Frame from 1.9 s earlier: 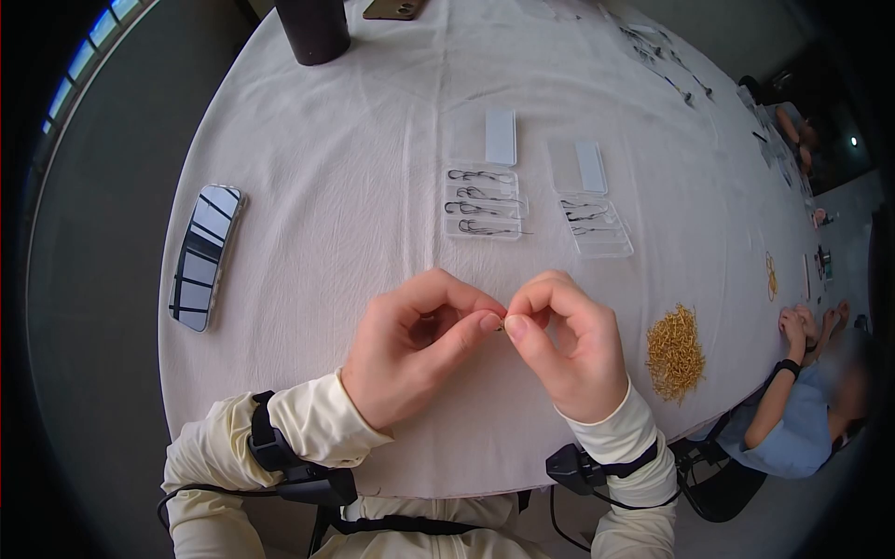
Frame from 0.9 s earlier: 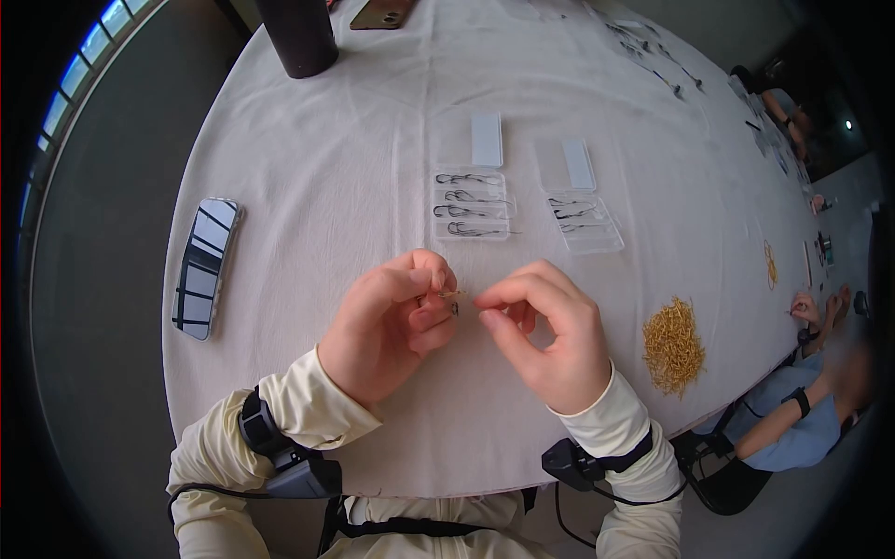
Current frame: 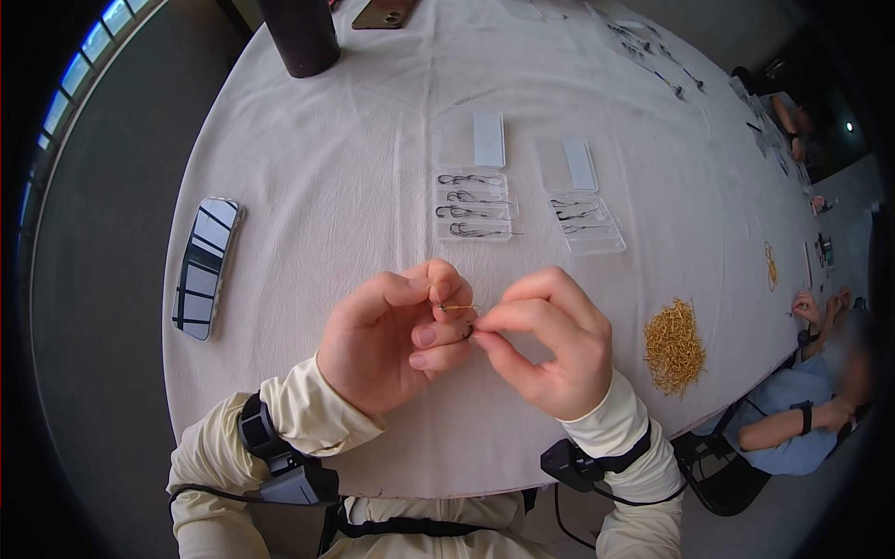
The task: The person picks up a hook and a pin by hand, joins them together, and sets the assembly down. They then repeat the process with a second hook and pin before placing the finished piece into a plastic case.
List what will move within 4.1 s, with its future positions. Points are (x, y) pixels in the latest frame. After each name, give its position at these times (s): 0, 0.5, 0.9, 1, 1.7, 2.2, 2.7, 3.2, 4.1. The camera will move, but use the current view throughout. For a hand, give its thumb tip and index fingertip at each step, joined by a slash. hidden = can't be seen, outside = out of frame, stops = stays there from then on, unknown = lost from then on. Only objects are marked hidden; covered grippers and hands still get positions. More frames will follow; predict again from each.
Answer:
black fishing hook rig with gold pin: (470, 324) (470, 335) (475, 332) (477, 328) (473, 325) (471, 315) (479, 312) (481, 309) (498, 311)
left hand: (418, 281)/(431, 298) (426, 287)/(424, 305) (417, 290)/(425, 303) (413, 289)/(422, 302) (415, 291)/(420, 306) (412, 288)/(420, 300) (425, 294)/(437, 305) (431, 293)/(445, 307) (440, 293)/(444, 304)
right hand: (488, 338)/(495, 325) (489, 342)/(493, 336) (492, 341)/(498, 331) (492, 339)/(500, 326) (489, 331)/(498, 328) (491, 330)/(492, 319) (485, 325)/(487, 304) (491, 318)/(489, 299) (522, 323)/(516, 312)

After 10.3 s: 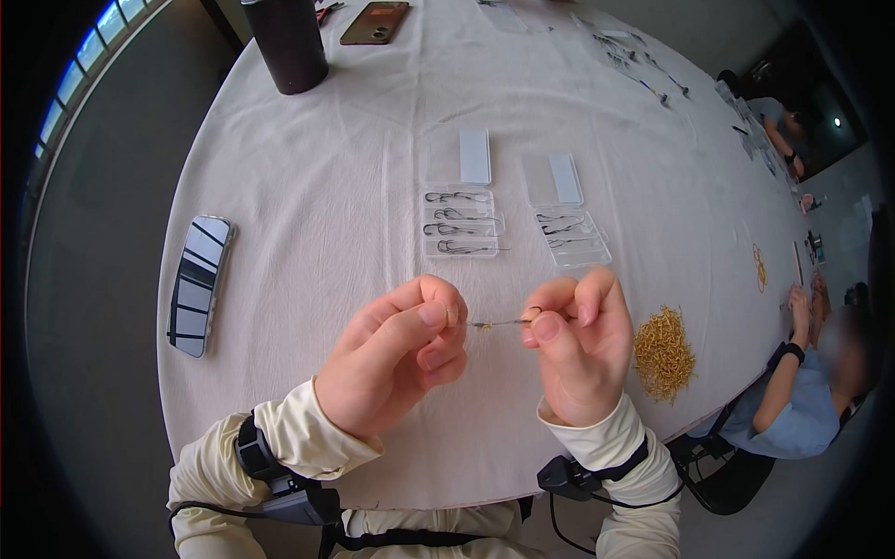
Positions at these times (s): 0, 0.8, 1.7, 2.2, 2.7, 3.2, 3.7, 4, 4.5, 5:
black fishing hook rig with gold pin: (509, 321) (515, 306) (515, 314) (519, 315) (519, 315) (519, 317) (518, 318) (517, 319) (502, 333) (496, 334)
right hand: (536, 320)/(583, 313) (547, 301)/(585, 304) (536, 311)/(579, 311) (537, 313)/(581, 313) unknown

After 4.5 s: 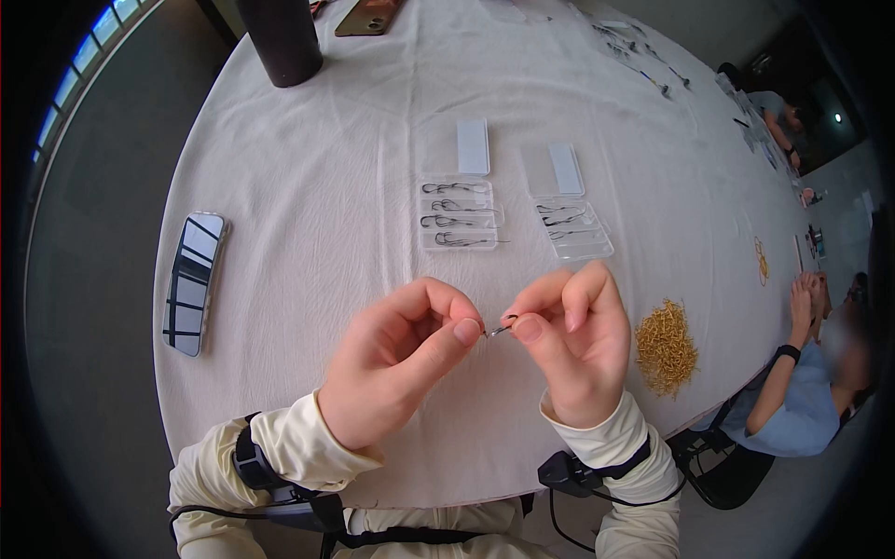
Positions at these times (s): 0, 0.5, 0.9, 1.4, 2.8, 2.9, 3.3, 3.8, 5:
black fishing hook rig with gold pin: (501, 328) (495, 330) (496, 334) (489, 330) (501, 315) (497, 319) (482, 326) (481, 331) (485, 324)
left hand: (471, 322)/(470, 324) (478, 330)/(477, 332) (482, 345)/(478, 344) (476, 337)/(477, 341) (449, 293)/(458, 303) (451, 299)/(457, 307) (464, 312)/(464, 320) (464, 325)/(457, 325) (467, 326)/(466, 319)
right hand: (519, 322)/(570, 316) (511, 324)/(562, 321) (508, 330)/(562, 327) (502, 331)/(542, 320) (511, 318)/(497, 312) (506, 326)/(495, 317) (488, 337)/(491, 328) stops

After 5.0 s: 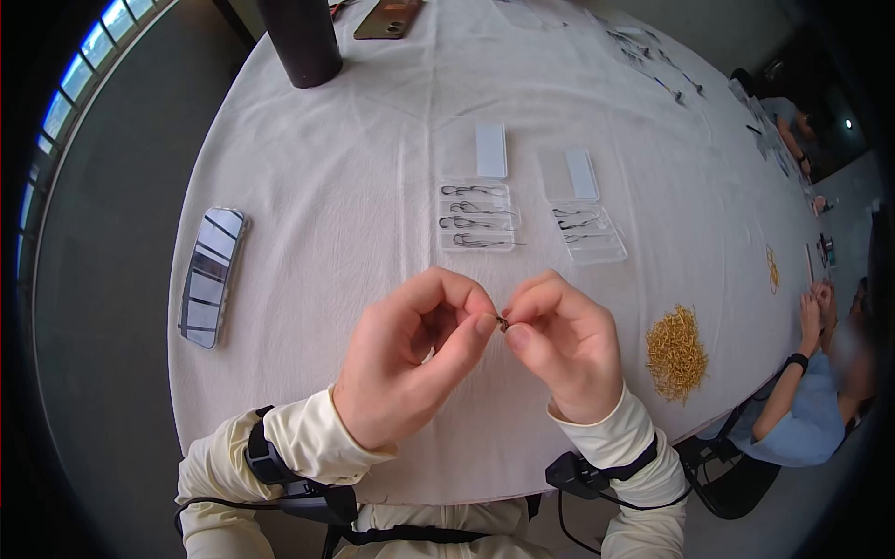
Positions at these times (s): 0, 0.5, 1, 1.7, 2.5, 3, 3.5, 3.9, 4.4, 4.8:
black fishing hook rig with gold pin: (502, 323) (508, 323) (509, 327) (510, 322) (509, 325) (499, 335) (503, 376) (514, 394) (517, 364) (521, 332)
left hand: (485, 324)/(484, 317) (489, 328)/(489, 321) (486, 327)/(479, 328) (491, 327)/(487, 327) (498, 332)/(494, 336) (486, 339)/(490, 340) (488, 371)/(489, 387) (505, 385)/(511, 400) (505, 362)/(503, 363) (498, 351)/(495, 355)
right hand: (507, 337)/(508, 326) (520, 326)/(525, 319) (519, 335)/(525, 328) (524, 331)/(540, 328) (523, 344)/(533, 340) (519, 357)/(520, 342) (506, 373)/(509, 351) (519, 385)/(518, 370) (525, 357)/(526, 347) (535, 322)/(535, 318)

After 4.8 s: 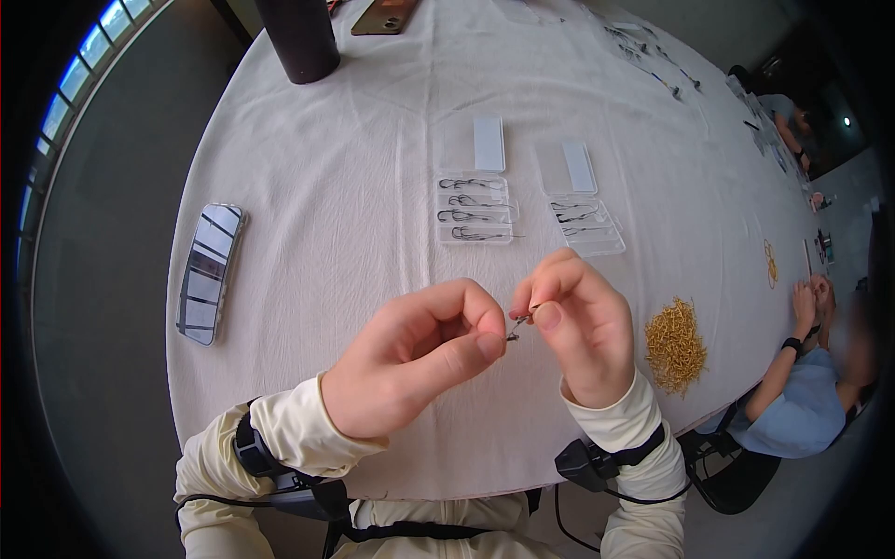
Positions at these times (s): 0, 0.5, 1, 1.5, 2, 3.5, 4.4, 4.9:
black fishing hook rig with gold pin: (520, 323) (527, 312) (523, 314) (519, 311) (520, 320) (513, 332) (531, 306) (522, 312)
left hand: (498, 341)/(494, 346) (484, 321)/(489, 328) (482, 316)/(488, 328) (472, 310)/(478, 316) (494, 326)/(499, 330) (502, 340)/(499, 341) (483, 309)/(482, 312) (487, 314)/(486, 317)
right hand: (535, 313)/(535, 309) (544, 311)/(543, 304) (539, 313)/(540, 306) (535, 311)/(537, 306) (530, 329)/(548, 327) (524, 344)/(535, 336) (550, 308)/(555, 301) (536, 316)/(544, 306)

